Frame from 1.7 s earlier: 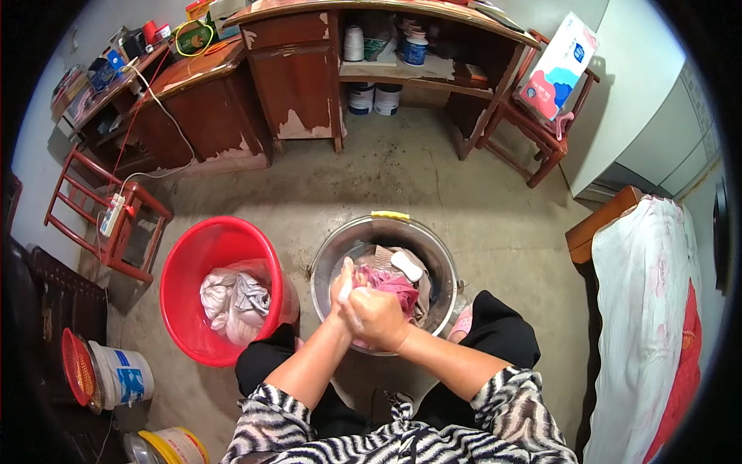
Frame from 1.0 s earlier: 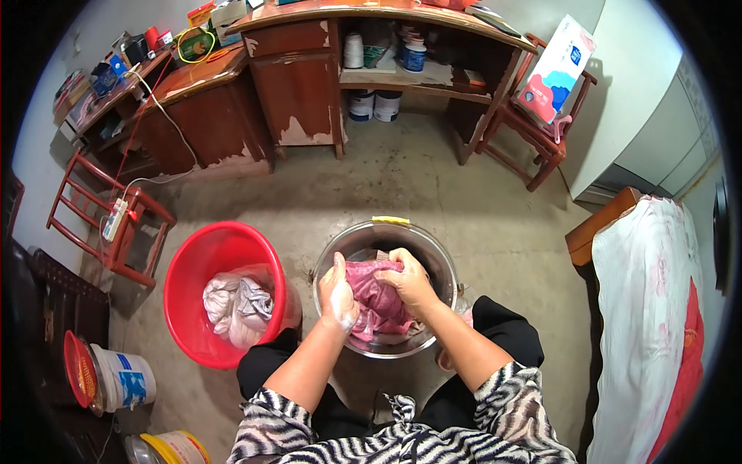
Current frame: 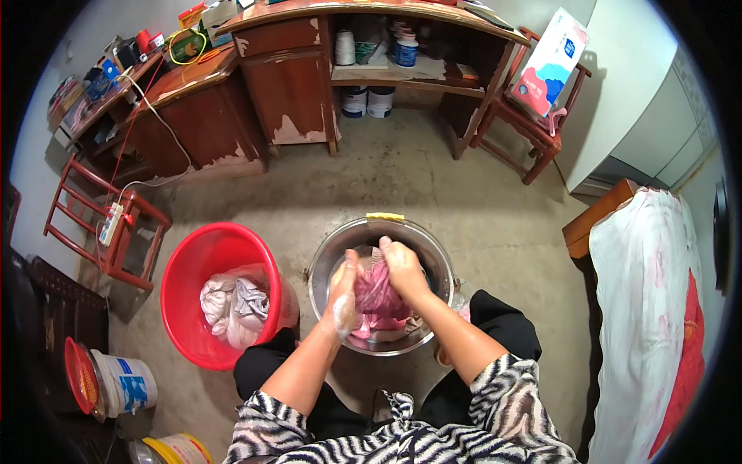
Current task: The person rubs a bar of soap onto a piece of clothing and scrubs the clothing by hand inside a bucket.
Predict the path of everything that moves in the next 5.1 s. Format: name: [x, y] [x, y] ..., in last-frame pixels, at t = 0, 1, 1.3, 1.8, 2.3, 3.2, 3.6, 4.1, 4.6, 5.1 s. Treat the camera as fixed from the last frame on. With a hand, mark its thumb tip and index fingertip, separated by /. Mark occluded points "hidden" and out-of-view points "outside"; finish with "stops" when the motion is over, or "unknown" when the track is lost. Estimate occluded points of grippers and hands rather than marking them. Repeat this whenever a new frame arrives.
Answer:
pink garment: [378, 296] [366, 293] [372, 307] [376, 304] [382, 288] [363, 287] [366, 287] [375, 285] [376, 293] [367, 278]
left hand: [351, 253]/[361, 277] [343, 251]/[350, 254] [338, 261]/[357, 271] [355, 256]/[374, 264] [369, 264]/[366, 266] [353, 266]/[348, 254] [354, 268]/[350, 245] [343, 262]/[342, 255] [352, 276]/[352, 271] [308, 255]/[307, 246]
right hand: [383, 242]/[383, 258] [374, 269]/[372, 247] [345, 276]/[355, 277] [367, 259]/[370, 267] [410, 227]/[394, 231] [369, 280]/[374, 275] [387, 283]/[375, 270] [414, 260]/[422, 258] [381, 275]/[402, 267] [423, 244]/[413, 240]

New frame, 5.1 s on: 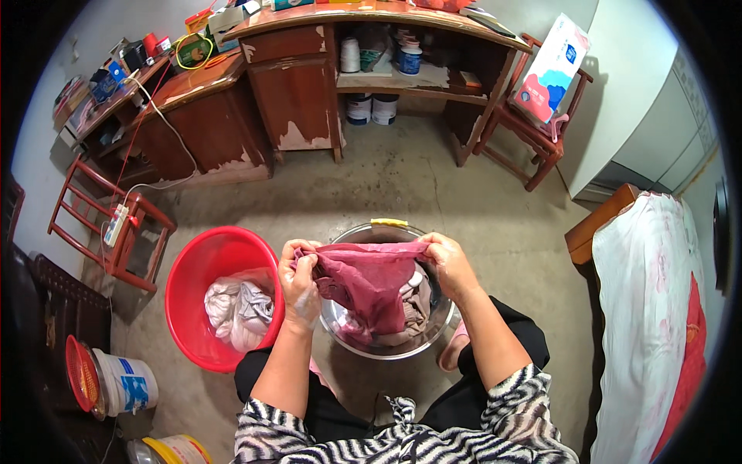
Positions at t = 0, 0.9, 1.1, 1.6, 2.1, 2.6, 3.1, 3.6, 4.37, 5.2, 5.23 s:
pink garment: [371, 282] [378, 288] [369, 289] [384, 295] [374, 295] [377, 322] [374, 302] [381, 323] [394, 286] [382, 301] [383, 301]
left hand: [313, 258]/[312, 250] [343, 254]/[350, 255] [338, 255]/[347, 272] [344, 266]/[347, 287] [338, 254]/[354, 263] [355, 266]/[371, 270] [342, 260]/[357, 271] [353, 265]/[368, 281] [384, 280]/[385, 269] [364, 270]/[375, 267] [363, 270]/[374, 267]
right hand: [426, 249]/[416, 244] [404, 257]/[400, 242] [335, 317]/[338, 304] [338, 307]/[343, 306] [379, 265]/[377, 255] [360, 275]/[364, 278] [379, 252]/[379, 268] [353, 277]/[363, 280] [414, 243]/[408, 237] [390, 249]/[386, 261] [387, 254]/[384, 264]

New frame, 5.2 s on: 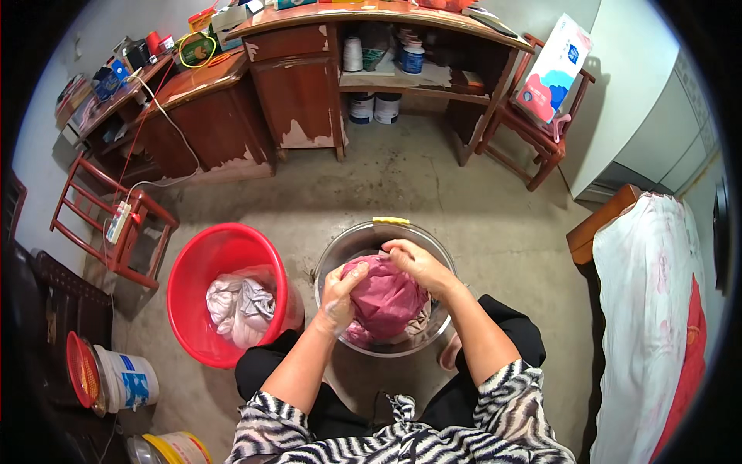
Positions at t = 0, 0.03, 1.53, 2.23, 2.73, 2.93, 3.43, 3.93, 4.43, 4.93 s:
pink garment: [384, 298] [384, 298] [377, 306] [380, 318] [383, 312] [377, 310] [406, 296] [383, 288] [390, 302] [390, 306]
left hand: [366, 267]/[377, 264] [365, 266]/[376, 264] [347, 257]/[359, 270] [349, 263]/[365, 273] [350, 263]/[368, 275] [338, 255]/[355, 270] [397, 291]/[397, 282] [351, 260]/[356, 260] [345, 268]/[353, 275] [343, 270]/[345, 286]
right hand: [392, 246]/[388, 259] [390, 251]/[387, 261] [374, 258]/[369, 268] [361, 275]/[369, 278] [368, 266]/[373, 276] [366, 287]/[378, 281] [424, 257]/[418, 256] [415, 256]/[413, 251] [350, 316]/[346, 305] [341, 302]/[348, 303]

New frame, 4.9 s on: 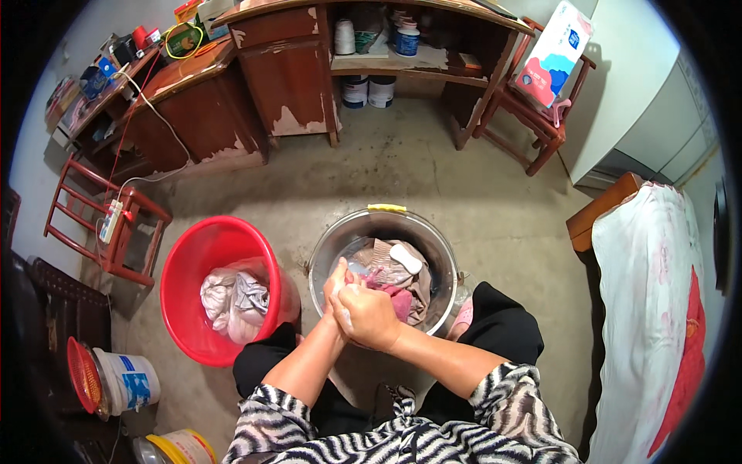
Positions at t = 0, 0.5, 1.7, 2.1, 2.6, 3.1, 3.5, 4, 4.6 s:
pink garment: [391, 297] [403, 305] hidden [381, 296] [374, 300] [373, 301] [382, 306] [394, 290] [399, 269]
white soap bar: [406, 258] [406, 258] [418, 222] [366, 284] [380, 281] [389, 285] [398, 272] [425, 264] [464, 256]
right hand: [340, 295]/[348, 295] [353, 284]/[359, 287] [412, 233]/[420, 219] [364, 297]/[378, 284] [373, 292]/[389, 283] [380, 289]/[392, 282] [388, 286]/[383, 272] [411, 271]/[414, 260] [426, 254]/[439, 241]

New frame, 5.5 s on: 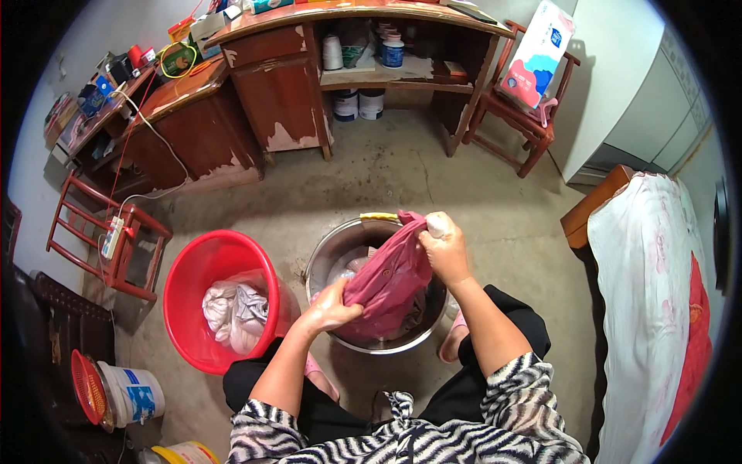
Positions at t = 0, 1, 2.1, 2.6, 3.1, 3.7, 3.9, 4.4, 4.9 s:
pink garment: [388, 281] [394, 290] [385, 305] [390, 310] [383, 306] [378, 309] [378, 308] [375, 314] [387, 321]
white soap bar: [437, 225] [369, 304] [381, 275] [368, 281] [399, 252] [381, 269] [388, 275] [378, 282] [391, 264]
left hand: [357, 304]/[354, 289] [348, 299]/[360, 300] [335, 291]/[365, 309] [365, 306]/[371, 318] [351, 312]/[354, 312] [359, 305]/[362, 302] [348, 303]/[350, 295] [354, 293]/[371, 299] [380, 332]/[383, 334]
right hand: [421, 231]/[424, 225] [364, 304]/[378, 297] [376, 283]/[378, 269] [369, 285]/[369, 276] [394, 264]/[398, 246] [380, 277]/[386, 258] [389, 283]/[391, 268] [378, 292]/[377, 276] [399, 256]/[399, 248]

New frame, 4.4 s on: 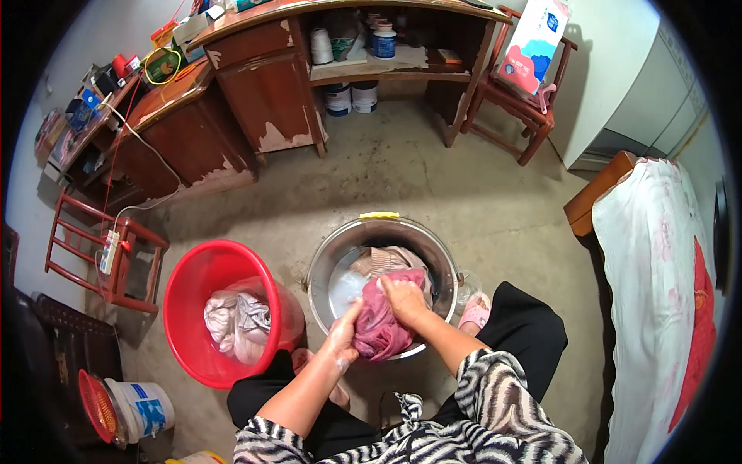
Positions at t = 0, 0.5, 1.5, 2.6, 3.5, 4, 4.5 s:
pink garment: [380, 318] [394, 328] [371, 304] [383, 309] [347, 325] [390, 326] [373, 311]
white soap bar: [381, 284] [394, 264] hidden hidden [400, 266] [400, 266] hidden
left hand: [358, 299]/[375, 303] [387, 339]/[390, 340] [334, 269]/[353, 274] [374, 288]/[369, 282] [335, 267]/[338, 291] [342, 273]/[351, 289] [316, 259]/[332, 273]
right hand: [383, 294]/[381, 278] [401, 255]/[401, 247] [374, 284]/[370, 273] [377, 261]/[379, 270] [339, 331]/[334, 321] [341, 303]/[348, 302] [383, 294]/[366, 286]

